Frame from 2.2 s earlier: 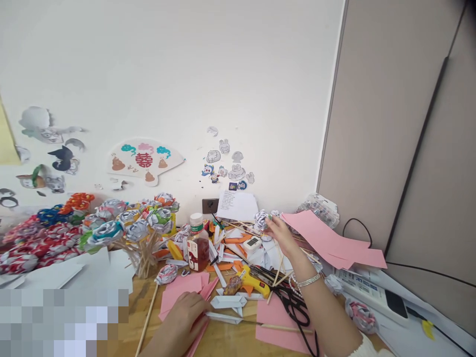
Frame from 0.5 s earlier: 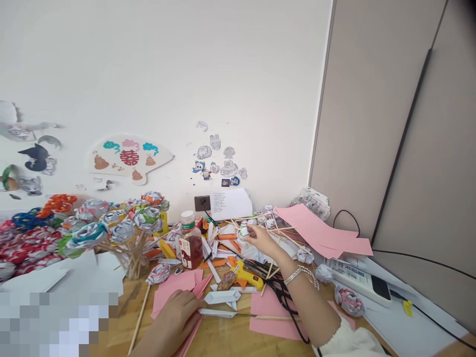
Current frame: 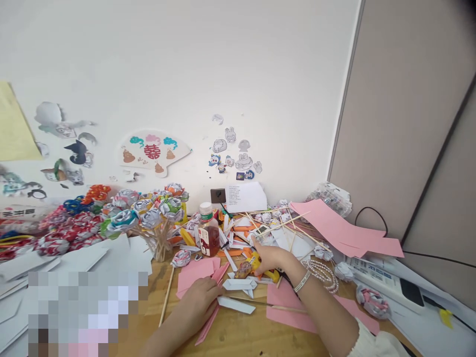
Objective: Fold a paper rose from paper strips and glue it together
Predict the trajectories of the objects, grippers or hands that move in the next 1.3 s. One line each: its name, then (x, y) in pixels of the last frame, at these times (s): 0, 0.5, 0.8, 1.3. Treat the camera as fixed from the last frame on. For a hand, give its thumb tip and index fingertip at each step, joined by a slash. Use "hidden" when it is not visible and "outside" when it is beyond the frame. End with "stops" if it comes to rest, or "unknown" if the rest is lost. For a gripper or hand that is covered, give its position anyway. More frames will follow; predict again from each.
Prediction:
yellow glue gun: (254, 262) (255, 244) (273, 225) (265, 237)
right hand: (260, 279)/(250, 243) (256, 254)/(254, 228) (271, 228)/(274, 216) (265, 238)/(267, 232)

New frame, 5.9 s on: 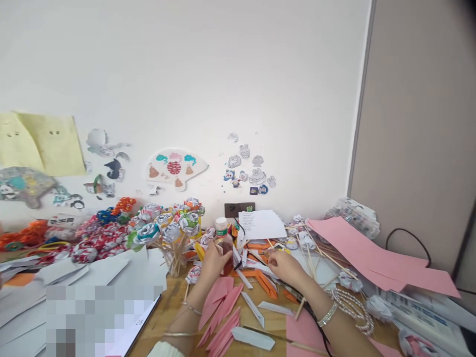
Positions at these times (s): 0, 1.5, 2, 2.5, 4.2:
right hand: (273, 265)/(268, 269) (263, 279)/(258, 280) (245, 297)/(236, 291) (238, 300)/(236, 302) (233, 342)/(230, 331)

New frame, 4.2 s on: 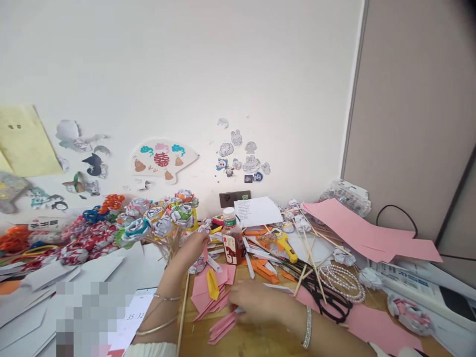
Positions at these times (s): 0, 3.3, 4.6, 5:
bunch of folded pink and white paper strips: (206, 248) (220, 254) (245, 247) (250, 245)
left hand: (205, 240)/(210, 245) (216, 267)/(216, 260) (245, 244)/(240, 244) (255, 242)/(246, 246)
right hand: (235, 322)/(232, 313) (237, 311)/(237, 306) (241, 251)/(247, 272) (246, 252)/(249, 266)

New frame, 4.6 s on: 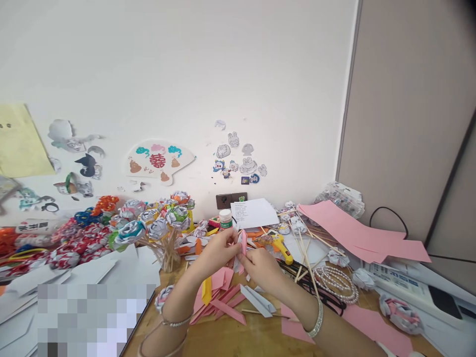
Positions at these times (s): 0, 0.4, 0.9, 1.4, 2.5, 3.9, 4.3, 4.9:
bunch of folded pink and white paper strips: (241, 249) (246, 247) (243, 246) (243, 245) (228, 228) (241, 232) (244, 236) (214, 226)
left hand: (241, 246)/(236, 246) (251, 244)/(242, 248) (249, 238)/(238, 242) (248, 236)/(245, 243) (228, 215)/(234, 225) (242, 224)/(239, 239) (248, 228)/(245, 241) (222, 215)/(221, 231)
right hand: (237, 254)/(242, 274) (242, 254)/(245, 268) (239, 251)/(243, 265) (245, 247)/(244, 277) (234, 250)/(236, 264) (257, 240)/(256, 253) (257, 246)/(253, 251) (247, 299)/(258, 294)

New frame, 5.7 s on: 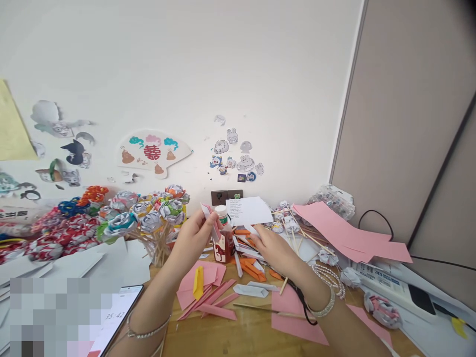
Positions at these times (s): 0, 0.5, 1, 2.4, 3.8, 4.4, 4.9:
bunch of folded pink and white paper strips: (212, 222) (232, 235) (244, 237) (230, 227) (180, 243) (204, 237) (215, 246)
folded pink paper strip: hidden hidden hidden hidden (228, 299) (228, 299) (231, 273)
left hand: (218, 212)/(214, 226) (241, 225)/(235, 239) (253, 234)/(247, 250) (235, 217)/(236, 225) (189, 257)/(194, 250) (200, 243)/(201, 245) (212, 257)/(213, 255)
right hand: (251, 235)/(250, 239) (249, 233)/(248, 234) (252, 232)/(251, 237) (245, 240)/(236, 236) (242, 255)/(229, 260) (238, 257)/(229, 257) unknown

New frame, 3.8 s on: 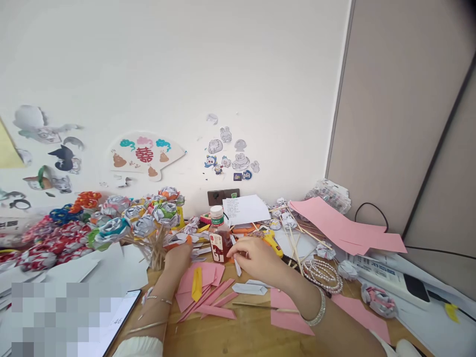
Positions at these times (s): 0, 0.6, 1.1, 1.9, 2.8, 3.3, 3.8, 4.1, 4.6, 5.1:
bunch of folded pink and white paper strips: (177, 245) (201, 238) (212, 247) (204, 225) (222, 231) (205, 222) (203, 221) (211, 224) (224, 229) (219, 227)
folded pink paper strip: (216, 311) (216, 311) (216, 311) (216, 311) (216, 311) (216, 311) (212, 303) (246, 223) (246, 233) hidden
folded pink paper strip: (225, 298) (225, 298) (227, 273) (230, 236) (232, 237) hidden hidden hidden hidden hidden
left hand: (187, 259)/(192, 252) (197, 244)/(198, 246) (209, 258)/(210, 256) (217, 220)/(208, 228) (233, 222)/(226, 235) (213, 211)/(210, 224) (214, 212)/(207, 228) (220, 216)/(215, 231) (238, 221)/(234, 228) (227, 215)/(219, 208)

